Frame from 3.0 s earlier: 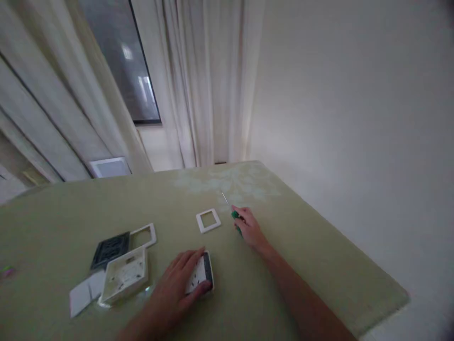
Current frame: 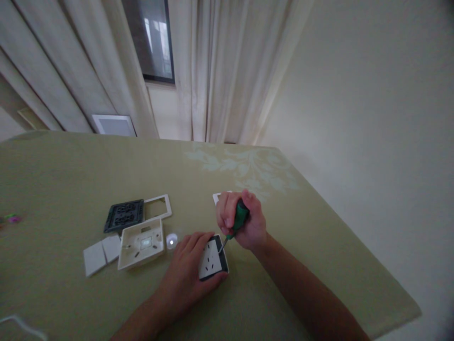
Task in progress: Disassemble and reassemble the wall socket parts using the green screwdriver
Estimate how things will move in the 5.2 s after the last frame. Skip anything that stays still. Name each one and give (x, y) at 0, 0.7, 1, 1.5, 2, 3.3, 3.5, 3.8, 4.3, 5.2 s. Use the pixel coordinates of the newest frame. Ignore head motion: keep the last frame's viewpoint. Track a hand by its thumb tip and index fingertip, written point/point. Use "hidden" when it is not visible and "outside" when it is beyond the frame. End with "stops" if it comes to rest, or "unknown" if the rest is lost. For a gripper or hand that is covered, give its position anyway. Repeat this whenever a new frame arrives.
green screwdriver: (237, 222) (227, 224) (231, 221) (230, 227) (230, 220) (238, 224) (240, 221) (238, 228) (229, 235) (230, 238)
left hand: (219, 268)/(217, 235) (221, 272)/(219, 238) (220, 273)/(220, 239) (220, 274)/(219, 246) (220, 273)/(219, 242) (220, 275)/(220, 243) (220, 274)/(220, 240) (221, 275)/(221, 244) (221, 275)/(219, 247) (223, 268)/(220, 234)
right hand: (244, 189)/(231, 228) (235, 201)/(217, 218) (237, 210)/(227, 208) (243, 201)/(221, 217) (240, 214)/(222, 209) (256, 219)/(230, 222) (257, 203)/(229, 226) (257, 218)/(233, 220) (247, 230)/(221, 226) (230, 241)/(229, 233)

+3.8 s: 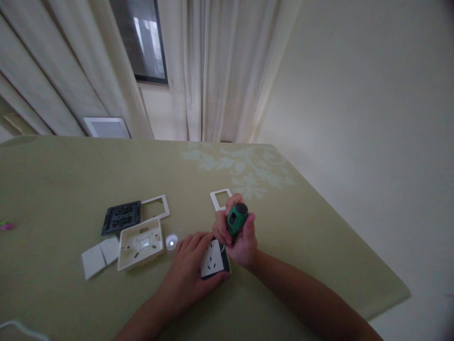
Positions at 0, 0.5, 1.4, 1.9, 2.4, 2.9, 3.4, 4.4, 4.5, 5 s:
green screwdriver: (235, 223) (226, 230) (228, 233) (233, 239) hidden hidden hidden hidden (231, 251) (235, 247)
dark socket module with white face: (214, 259) (216, 259) (216, 251) (217, 250) (216, 252) (216, 253) (216, 255) (211, 261) (214, 255) (213, 254)
left hand: (221, 271)/(220, 241) (221, 271)/(218, 244) (222, 264)/(219, 231) (224, 263)/(219, 231) (222, 268)/(221, 237) (223, 273)/(222, 239) (222, 271)/(222, 240) (220, 267)/(220, 243) (220, 268)/(220, 238) (220, 268)/(219, 237)
right hand: (252, 212)/(230, 216) (243, 224)/(219, 222) (227, 236)/(226, 228) (241, 252)/(233, 247) (213, 247)/(219, 230) (203, 255)/(215, 243) (193, 261)/(201, 243) (199, 278)/(189, 269) (208, 236)/(219, 223) (219, 244)/(226, 230)

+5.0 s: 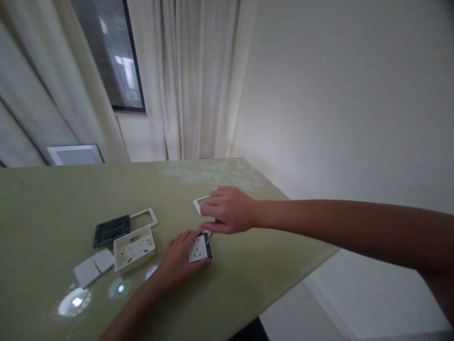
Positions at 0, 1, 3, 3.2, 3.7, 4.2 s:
green screwdriver: (213, 225) (218, 216) (209, 209) (208, 209) (211, 212) (211, 212)
left hand: (206, 258)/(204, 234) (206, 258)/(204, 232) (209, 229)/(206, 238) stops
right hand: (201, 223)/(206, 216) (202, 226)/(198, 210) (196, 210)/(202, 210) (196, 212)/(201, 209) (195, 216)/(200, 212) (196, 216)/(199, 212)

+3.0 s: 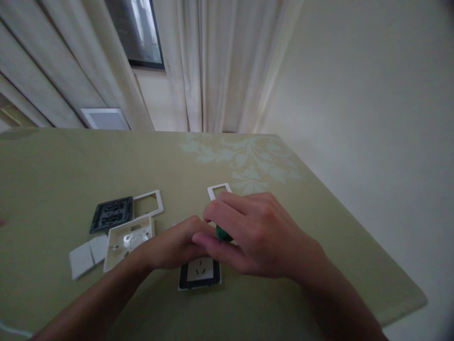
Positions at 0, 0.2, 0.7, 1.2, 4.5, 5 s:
green screwdriver: (223, 234) (221, 232) (225, 243) (225, 240) (209, 247) (218, 239)
dark socket module with white face: (200, 268) (198, 269) (198, 269) (198, 269) (220, 260) (223, 264)
left hand: (221, 246)/(216, 258) (221, 250)/(221, 259) (218, 250)/(217, 256) (222, 252)/(225, 253) (213, 279)/(225, 259) (212, 278)/(228, 251)
right hand: (197, 237)/(211, 231) (197, 239)/(209, 228) (194, 251)/(207, 236) (197, 249)/(206, 233) (198, 248)/(201, 236) (207, 243)/(209, 237)

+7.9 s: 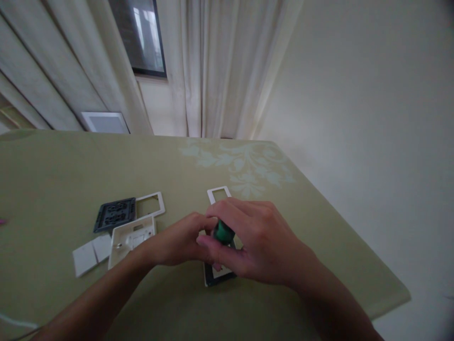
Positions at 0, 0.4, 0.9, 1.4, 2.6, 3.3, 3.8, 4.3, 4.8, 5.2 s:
green screwdriver: (223, 233) (228, 232) (263, 221) (266, 218) (253, 194) (253, 198) (256, 202) stops
dark socket module with white face: (219, 267) (220, 265) (225, 259) (222, 261) (186, 224) (182, 226) (198, 240) (199, 243) (225, 215) (257, 187)
white socket back box: hidden hidden (230, 265) (227, 266) (218, 263) stops
left hand: (223, 257)/(219, 256) (225, 260)/(218, 255) (225, 285)/(231, 244) (215, 277)/(232, 249) (177, 216)/(194, 202) (172, 221)/(181, 203) unknown
right hand: (204, 238)/(211, 227) (206, 233)/(209, 220) (242, 203)/(245, 195) (244, 199)/(251, 189) (265, 185)/(261, 191) (244, 198)/(248, 195) (195, 272)/(200, 224) (194, 276)/(206, 231) (227, 236)/(234, 209) (259, 192)/(260, 192)

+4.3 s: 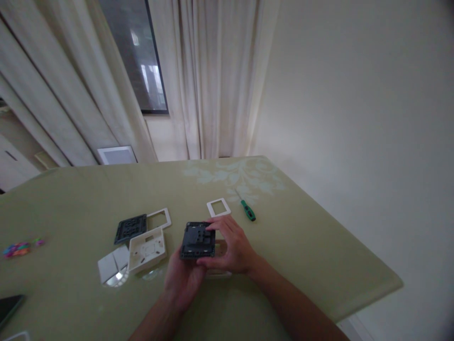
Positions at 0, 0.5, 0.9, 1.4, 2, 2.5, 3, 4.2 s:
dark socket module with white face: (199, 241) (218, 216) (246, 195) (248, 193) (248, 194) (243, 195) (226, 213) (227, 229)
white socket back box: (219, 260) (219, 260) (219, 260) (219, 260) (219, 260) (219, 260) (219, 260) (208, 241)
white square cover frame: (219, 208) (219, 208) (219, 208) (219, 209) (219, 209) (215, 211) (209, 211) (209, 210)
right hand: (196, 267)/(204, 231) (219, 231)/(226, 212) (247, 198)/(251, 199) (249, 196)/(251, 197) (248, 197)/(250, 197) (243, 200)/(247, 198) (224, 222)/(231, 211) (233, 216)/(235, 221)

